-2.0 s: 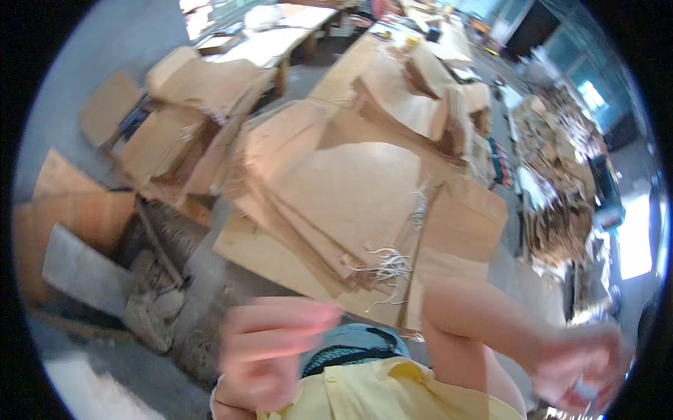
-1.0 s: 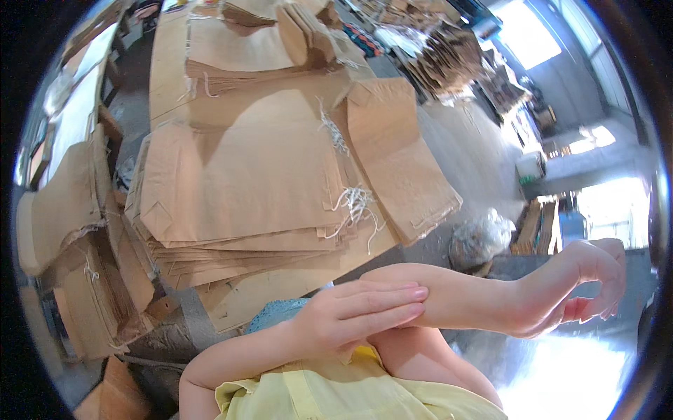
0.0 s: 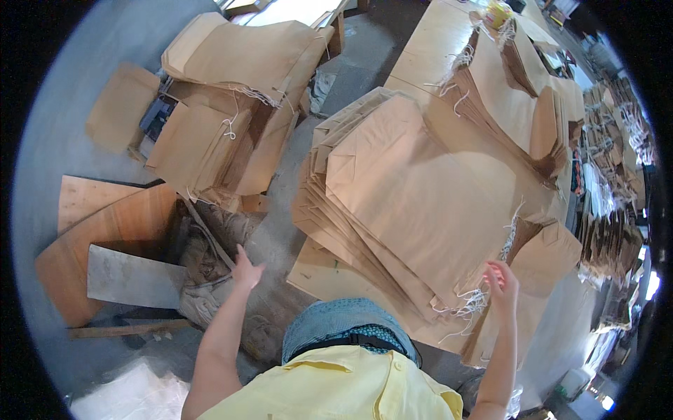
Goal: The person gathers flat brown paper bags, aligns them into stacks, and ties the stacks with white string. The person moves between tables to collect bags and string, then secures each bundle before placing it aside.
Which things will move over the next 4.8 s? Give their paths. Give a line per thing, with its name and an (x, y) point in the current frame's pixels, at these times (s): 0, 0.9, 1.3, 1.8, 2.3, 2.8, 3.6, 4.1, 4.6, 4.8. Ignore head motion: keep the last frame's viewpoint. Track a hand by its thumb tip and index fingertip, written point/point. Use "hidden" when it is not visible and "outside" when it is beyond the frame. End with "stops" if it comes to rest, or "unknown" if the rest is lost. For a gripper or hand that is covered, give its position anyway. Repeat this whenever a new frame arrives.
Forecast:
thick stack of brown paper bags: (405, 210) (392, 217) (382, 236) (388, 197) (450, 201) (410, 274) (374, 289) (377, 281) (378, 286) (381, 286)
left hand: (265, 267)/(243, 248) (327, 276)/(323, 270) (334, 274)/(339, 271) (307, 227)/(306, 214) (501, 324)/(506, 254) (429, 300)/(453, 274) (348, 304)/(376, 281) (351, 278)/(349, 283) (347, 292)/(372, 262) (369, 310)/(366, 304)
right hand: (490, 269)/(487, 264) (417, 125)/(415, 133) (387, 144)/(386, 154) (440, 110)/(437, 112) (483, 257)/(475, 240) (419, 338)/(439, 318) (444, 338)/(472, 328) (448, 344)/(475, 334) (397, 324)/(418, 294) (401, 315)/(414, 295)

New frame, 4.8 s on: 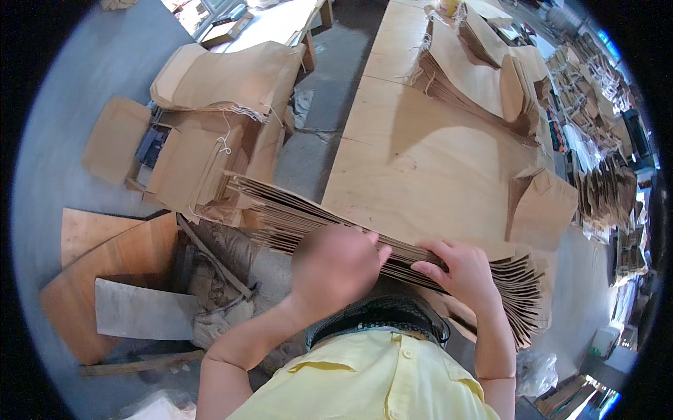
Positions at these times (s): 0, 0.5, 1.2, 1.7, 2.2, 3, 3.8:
thick stack of brown paper bags: (389, 257) (380, 261) (384, 259) (384, 262) (385, 256) (396, 256) (378, 282)
left hand: (382, 262)/(378, 256) (399, 322)/(385, 310) (359, 301)/(360, 290) (359, 290)/(366, 275) (366, 264)/(368, 251) (351, 261)/(351, 249) (215, 211)/(232, 197)
right hand: (415, 268)/(422, 248) (425, 256)/(433, 239) (425, 257)/(433, 231) (430, 251)/(434, 232) (432, 253)/(436, 234) (408, 259)/(415, 244) (401, 315)/(409, 272)

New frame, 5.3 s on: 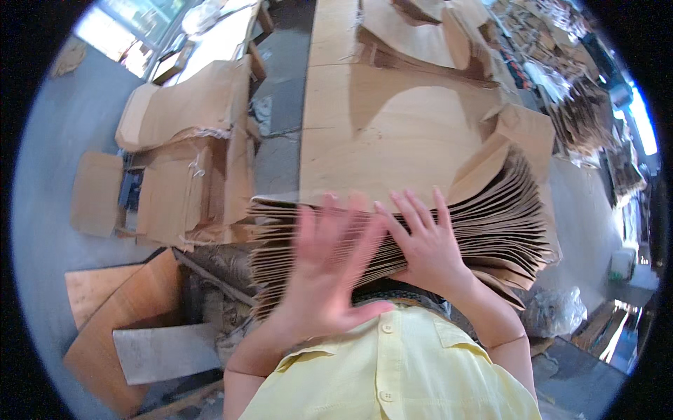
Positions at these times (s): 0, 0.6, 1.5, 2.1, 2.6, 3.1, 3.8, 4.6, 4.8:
thick stack of brown paper bags: (389, 241) (413, 233) (454, 243) (461, 240) (448, 251) (457, 250) (451, 261) (470, 253) (453, 252)
left hand: (383, 297)/(376, 212) (336, 235)/(337, 216) (453, 265)/(473, 200) (453, 271)/(471, 202) (444, 275)/(469, 211) (457, 275)/(470, 219) (468, 276)/(484, 214) (471, 284)/(490, 207) (470, 288)/(488, 208)
right hand: (388, 273)/(380, 205) (455, 245)/(471, 225) (517, 248)/(504, 226) (540, 239)/(531, 220) (513, 199)/(491, 186) (504, 162)/(478, 157) (490, 195)/(471, 207) (527, 226)/(509, 210) (517, 234)/(498, 219)

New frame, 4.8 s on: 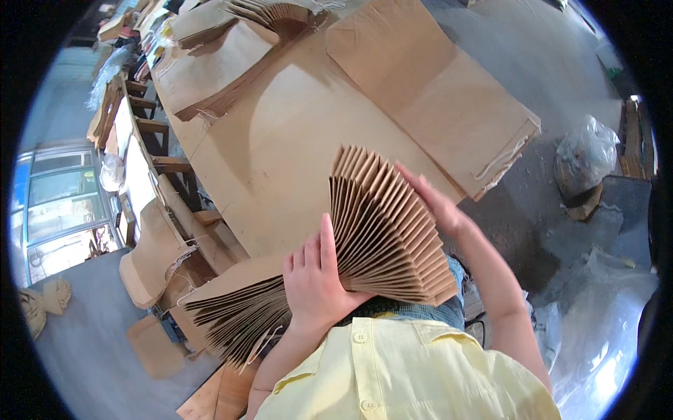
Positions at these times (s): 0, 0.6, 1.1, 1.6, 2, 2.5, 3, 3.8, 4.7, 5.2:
thick stack of brown paper bags: (336, 268) (338, 256) (304, 275) (293, 274) (290, 275) (315, 267) (320, 278) (322, 258) (323, 267) (323, 266)
left hand: (381, 288)/(323, 218) (382, 283)/(322, 216) (368, 273)/(325, 210) (310, 282)/(278, 255) (302, 283)/(280, 275) (327, 266)/(311, 253) (311, 285)/(278, 245) (341, 270)/(316, 247) (340, 266)/(311, 265) (344, 266)/(314, 253)
right hand: (429, 172)/(408, 160) (439, 281)/(455, 230) (413, 285)/(439, 218) (363, 260)/(329, 221) (359, 257)/(336, 229) (335, 136)/(350, 160) (400, 188)/(389, 199) (448, 197)/(431, 177) (414, 306)/(439, 290) (408, 312)/(409, 311)

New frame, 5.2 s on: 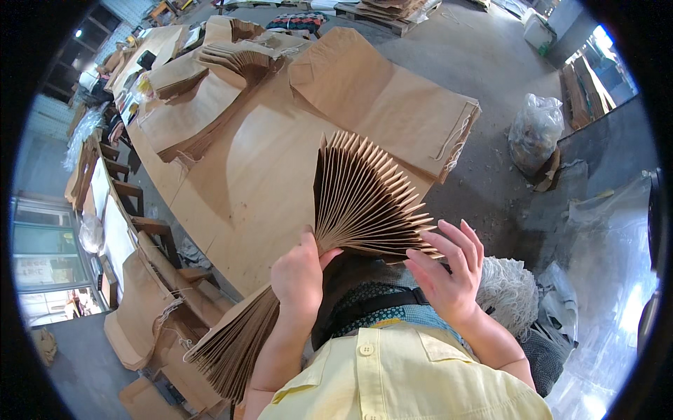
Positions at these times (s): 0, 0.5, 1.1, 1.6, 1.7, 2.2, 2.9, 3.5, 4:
left hand: (338, 250)/(307, 244) (339, 249)/(308, 250) (336, 252)/(304, 232) (339, 250)/(305, 238) (340, 249)/(306, 242) (340, 248)/(305, 233) stops
right hand: (414, 263)/(414, 253) (410, 261)/(409, 250) (403, 257)/(399, 237) (391, 248)/(389, 220) (388, 246)/(388, 218) (380, 241)/(376, 203) (371, 238)/(371, 198) (368, 235)/(359, 188) (371, 236)/(370, 198)

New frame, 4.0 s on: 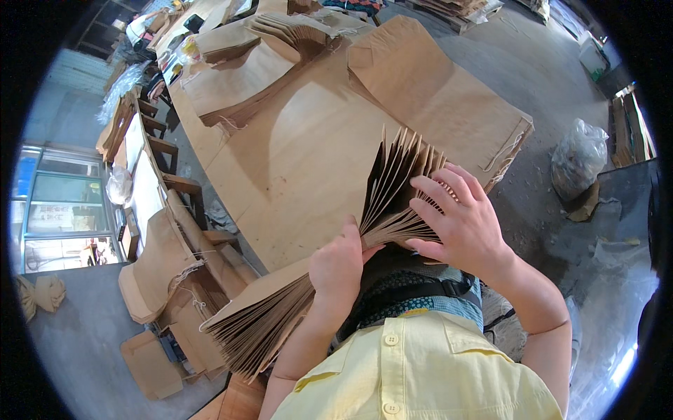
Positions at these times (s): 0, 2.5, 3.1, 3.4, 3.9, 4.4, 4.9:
thick stack of brown paper bags: (360, 239) (341, 240) (334, 249) (328, 250) (333, 261) (335, 260) (359, 243)
thin bunch of brown paper bags: hidden (198, 340) (181, 346) stops
left hand: (381, 245)/(349, 221) (194, 372)/(202, 378) (180, 347)/(169, 332) (312, 291)/(265, 252) (309, 268)/(291, 266) (289, 289)/(284, 280) (290, 216)/(293, 201)
right hand: (415, 241)/(422, 204) (436, 178)/(425, 150) (389, 206)/(380, 185) (363, 226)/(355, 208) (382, 212)/(348, 178) (399, 225)/(405, 213) (444, 245)/(463, 223)

